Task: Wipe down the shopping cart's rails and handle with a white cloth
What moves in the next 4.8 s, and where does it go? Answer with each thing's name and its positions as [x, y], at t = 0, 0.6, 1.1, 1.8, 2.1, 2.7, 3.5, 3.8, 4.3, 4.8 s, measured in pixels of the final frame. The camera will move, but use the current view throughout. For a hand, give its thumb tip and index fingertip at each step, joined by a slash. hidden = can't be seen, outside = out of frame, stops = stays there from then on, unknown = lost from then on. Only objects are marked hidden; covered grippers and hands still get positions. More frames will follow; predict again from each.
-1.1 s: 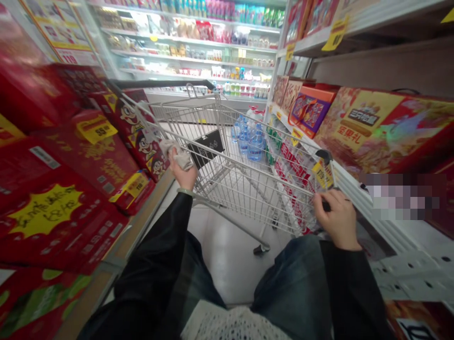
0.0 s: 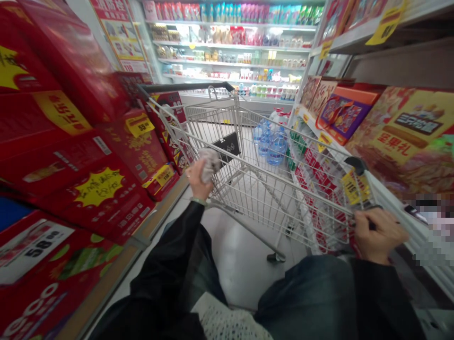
white cloth: [209, 163] [149, 125] [211, 207] [149, 136] [166, 152] [198, 190] [238, 229] [280, 239] [258, 248] [250, 238]
left hand: [212, 174]/[205, 165] [163, 141]/[143, 121] [217, 213]/[215, 209] [184, 158]/[142, 127] [179, 168]/[158, 147] [211, 198]/[182, 181] [205, 232]/[224, 218] [243, 256]/[246, 225] [234, 219]/[233, 219] [204, 233]/[206, 227]
right hand: [356, 212]/[357, 223] [306, 194]/[306, 194] [284, 184]/[297, 193] [284, 186]/[296, 193] [283, 186]/[296, 193] [265, 206]/[267, 192] [289, 202]/[286, 202] [284, 206]/[282, 209] [297, 205]/[297, 209] [301, 243]/[298, 229]

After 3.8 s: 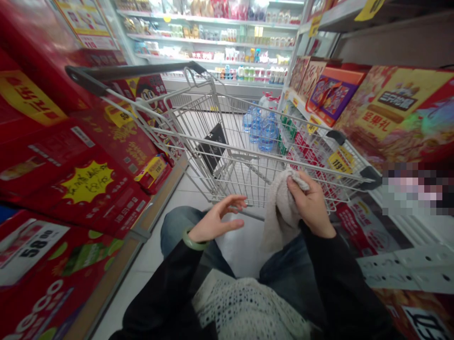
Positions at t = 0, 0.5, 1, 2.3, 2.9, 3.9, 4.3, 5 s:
white cloth: [282, 208] [262, 220] [253, 213] [257, 219] [257, 212] [256, 224] [253, 228] [258, 225]
left hand: [249, 227]/[249, 202] [237, 198]/[235, 199] [210, 212]/[210, 208] [199, 201]/[200, 208] [260, 217]/[260, 204] [257, 222]/[247, 214] [254, 218]/[252, 205] [257, 223]/[253, 217]
right hand: [284, 179]/[282, 183] [295, 178]/[294, 183] [298, 212]/[295, 201] [310, 214]/[308, 214] [262, 214]/[262, 202] [265, 238]/[262, 213] [262, 218]/[255, 221] [260, 222]/[259, 222]

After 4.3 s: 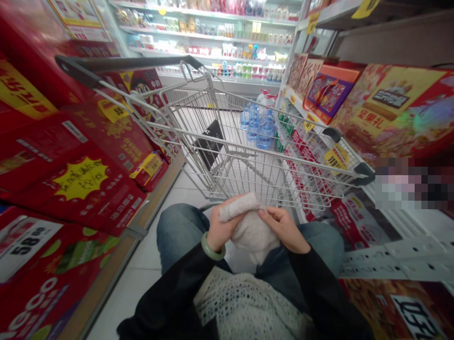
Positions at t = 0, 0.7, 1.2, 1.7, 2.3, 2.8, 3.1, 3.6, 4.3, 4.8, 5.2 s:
white cloth: [250, 223] [254, 220] [260, 214] [251, 211] [222, 202] [152, 118] [201, 181] [155, 131] [213, 197] [193, 155] [219, 187]
left hand: [250, 212]/[249, 201] [254, 218]/[250, 212] [250, 220]/[259, 202] [248, 216]/[253, 197] [218, 206]/[221, 190] [158, 138]/[145, 113] [199, 187]/[201, 174] [158, 149]/[145, 131] [210, 203]/[213, 193] [193, 165]/[194, 150] [219, 194]/[221, 183]
right hand: [259, 213]/[252, 216] [257, 217]/[256, 217] [260, 212]/[259, 206] [248, 220]/[251, 206] [241, 204]/[237, 194] [266, 153]/[268, 157] [264, 151]/[268, 160] [267, 156]/[267, 160] [267, 161]/[266, 157] [302, 169]/[293, 161] [299, 167]/[291, 161]

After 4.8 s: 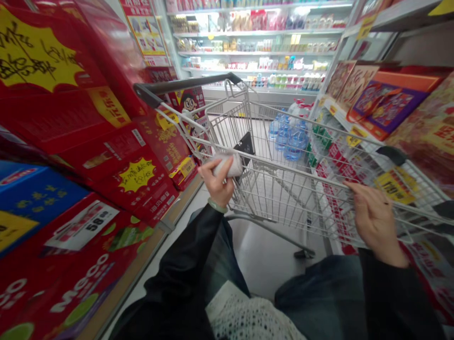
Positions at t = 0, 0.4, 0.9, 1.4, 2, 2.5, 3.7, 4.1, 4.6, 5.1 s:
white cloth: [228, 165] [247, 198] [235, 155] [264, 213] [277, 192] [301, 190] [329, 235] [401, 223] [398, 243] [393, 256]
left hand: [227, 174]/[230, 160] [246, 205]/[250, 194] [235, 167]/[228, 153] [257, 217]/[267, 210] [272, 200]/[281, 194] [290, 199]/[304, 192] [326, 236]/[342, 236] [387, 231]/[426, 235] [385, 250]/[419, 252] [391, 267]/[411, 265]
right hand: [352, 195]/[340, 183] [349, 192]/[337, 183] [348, 194]/[340, 184] [345, 201]/[334, 182] [364, 202]/[357, 189] [373, 204]/[363, 189] [406, 220]/[386, 200] outside/[431, 213] outside/[442, 226] outside/[442, 228]

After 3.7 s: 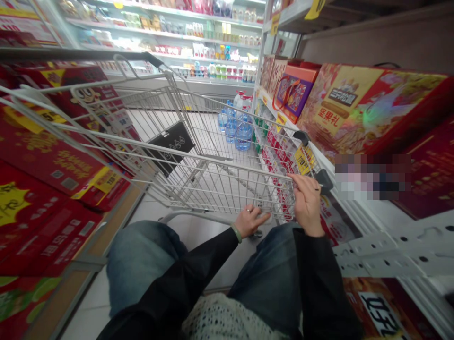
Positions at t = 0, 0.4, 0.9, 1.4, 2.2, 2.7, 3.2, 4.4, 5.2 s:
white cloth: [261, 216] [296, 193] [300, 208] [303, 218] [270, 183] [247, 220] [242, 213] [181, 177] [167, 177]
left hand: [259, 218]/[270, 214] [290, 201]/[308, 198] [294, 216]/[310, 211] [302, 227]/[312, 221] [261, 196]/[279, 185] [240, 222]/[252, 214] [232, 215]/[245, 208] [183, 190]/[183, 177] [166, 191]/[164, 177]
right hand: [297, 190]/[285, 177] [325, 191]/[309, 180] [333, 199]/[316, 188] [334, 200]/[315, 190] [327, 201]/[313, 189] [324, 200]/[311, 189] [260, 181]/[254, 171] [262, 191]/[259, 179] [223, 178]/[220, 172]

